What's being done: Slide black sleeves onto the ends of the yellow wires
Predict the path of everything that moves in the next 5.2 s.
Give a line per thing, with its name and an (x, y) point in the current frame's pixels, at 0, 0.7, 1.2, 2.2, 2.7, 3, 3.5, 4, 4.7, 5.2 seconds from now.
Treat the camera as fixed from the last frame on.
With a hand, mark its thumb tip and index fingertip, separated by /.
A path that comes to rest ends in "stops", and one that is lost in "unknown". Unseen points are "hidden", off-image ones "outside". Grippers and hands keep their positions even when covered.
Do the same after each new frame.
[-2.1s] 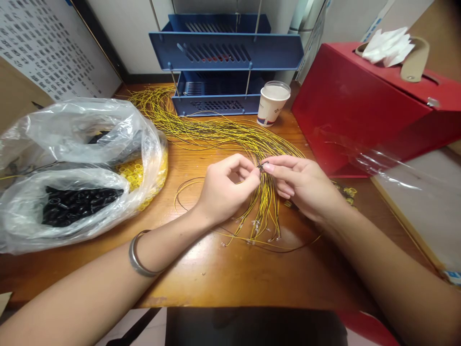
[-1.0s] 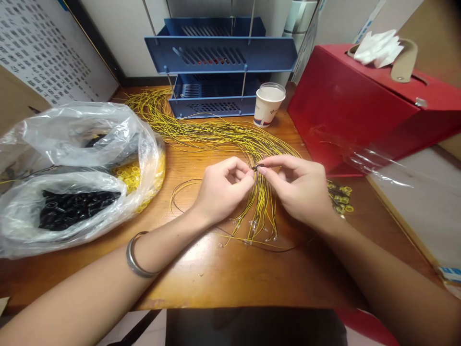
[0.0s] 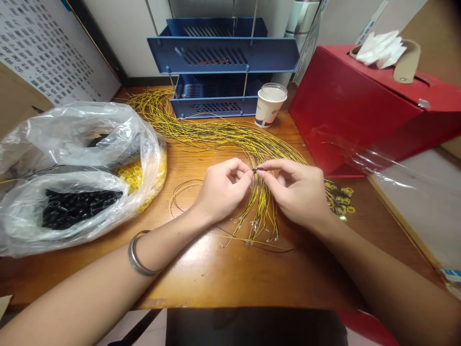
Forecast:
small black sleeve: (256, 170) (258, 167) (257, 166) (257, 169) (256, 171) (260, 165) (260, 165) (257, 169) (260, 165) (264, 160)
yellow and black wire pair: (170, 202) (173, 199) (172, 198) (170, 200) (171, 199) (175, 198) (175, 197) (174, 197) (176, 197) (182, 195)
right hand: (261, 174)/(258, 171) (262, 170)/(259, 167) (262, 170)/(259, 168) (262, 173)/(259, 169) (261, 174)/(258, 171) (265, 168)/(262, 164) (264, 169)/(261, 166) (262, 171)/(259, 169) (264, 169)/(262, 165) (268, 165)/(265, 161)

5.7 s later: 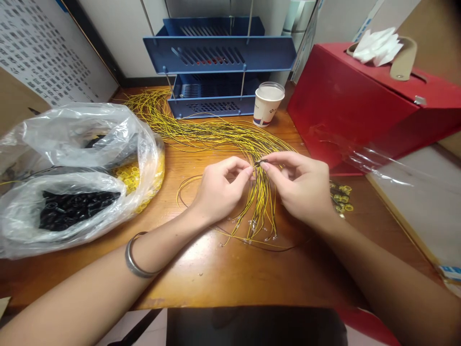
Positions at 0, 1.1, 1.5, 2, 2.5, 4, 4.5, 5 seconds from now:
yellow and black wire pair: (177, 196) (183, 194) (186, 194) (185, 195) (187, 195) (212, 231) stops

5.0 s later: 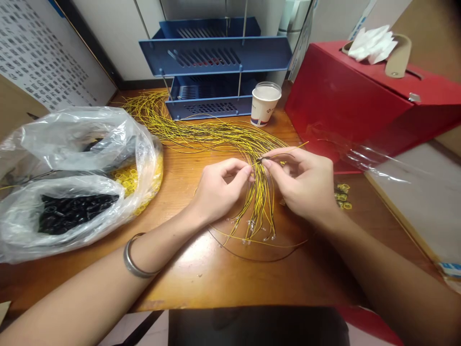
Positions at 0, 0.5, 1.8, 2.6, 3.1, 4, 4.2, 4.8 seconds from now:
small black sleeve: (260, 159) (255, 166) (260, 161) (255, 165) (255, 167) (257, 164) (255, 167) (257, 163)
yellow and black wire pair: (215, 232) (215, 232) (224, 235) (232, 238) (238, 240) (244, 240) (248, 241) (253, 242)

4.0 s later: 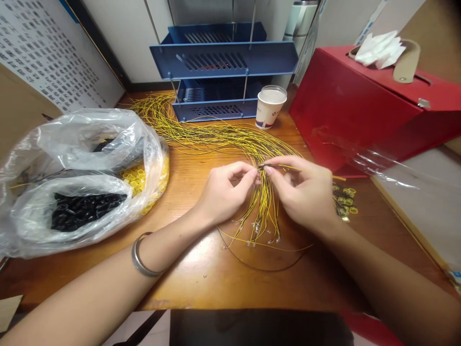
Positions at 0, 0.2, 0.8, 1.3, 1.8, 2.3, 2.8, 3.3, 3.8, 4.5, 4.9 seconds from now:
yellow and black wire pair: (249, 242) (253, 243) (258, 244) (262, 245) (264, 247) (267, 247) (270, 247) (272, 250) (274, 249) stops

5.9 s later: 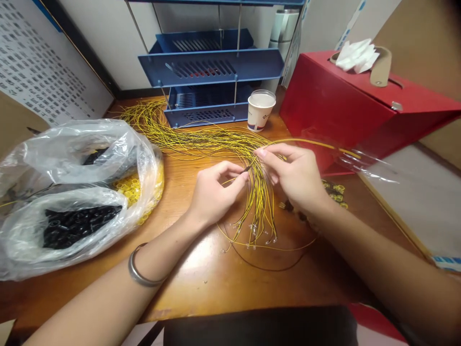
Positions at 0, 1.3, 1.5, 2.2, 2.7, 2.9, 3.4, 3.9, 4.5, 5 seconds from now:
small black sleeve: (247, 169) (239, 169) (233, 164) (235, 153) (243, 158) (252, 169) (258, 179) (255, 178) (257, 183) (258, 184)
yellow and black wire pair: (275, 249) (253, 193) (250, 186) (259, 175) (257, 178) (264, 191) (273, 198) (268, 203) stops
left hand: (249, 177)/(247, 177) (238, 159)/(235, 169) (231, 154)/(231, 162) (230, 153)/(229, 154) (239, 159)/(237, 159) (247, 168)/(249, 169) (253, 181)/(261, 183) (250, 175)/(254, 181) (241, 164)/(244, 168) (225, 149)/(227, 152)
right hand: (255, 153)/(254, 158) (250, 181)/(248, 162) (252, 191)/(247, 168) (263, 177)/(254, 158) (255, 178)/(250, 167) (254, 174)/(248, 180) (259, 178)/(257, 193) (258, 179)/(260, 196) (257, 182)/(262, 200) (259, 183)/(267, 201)

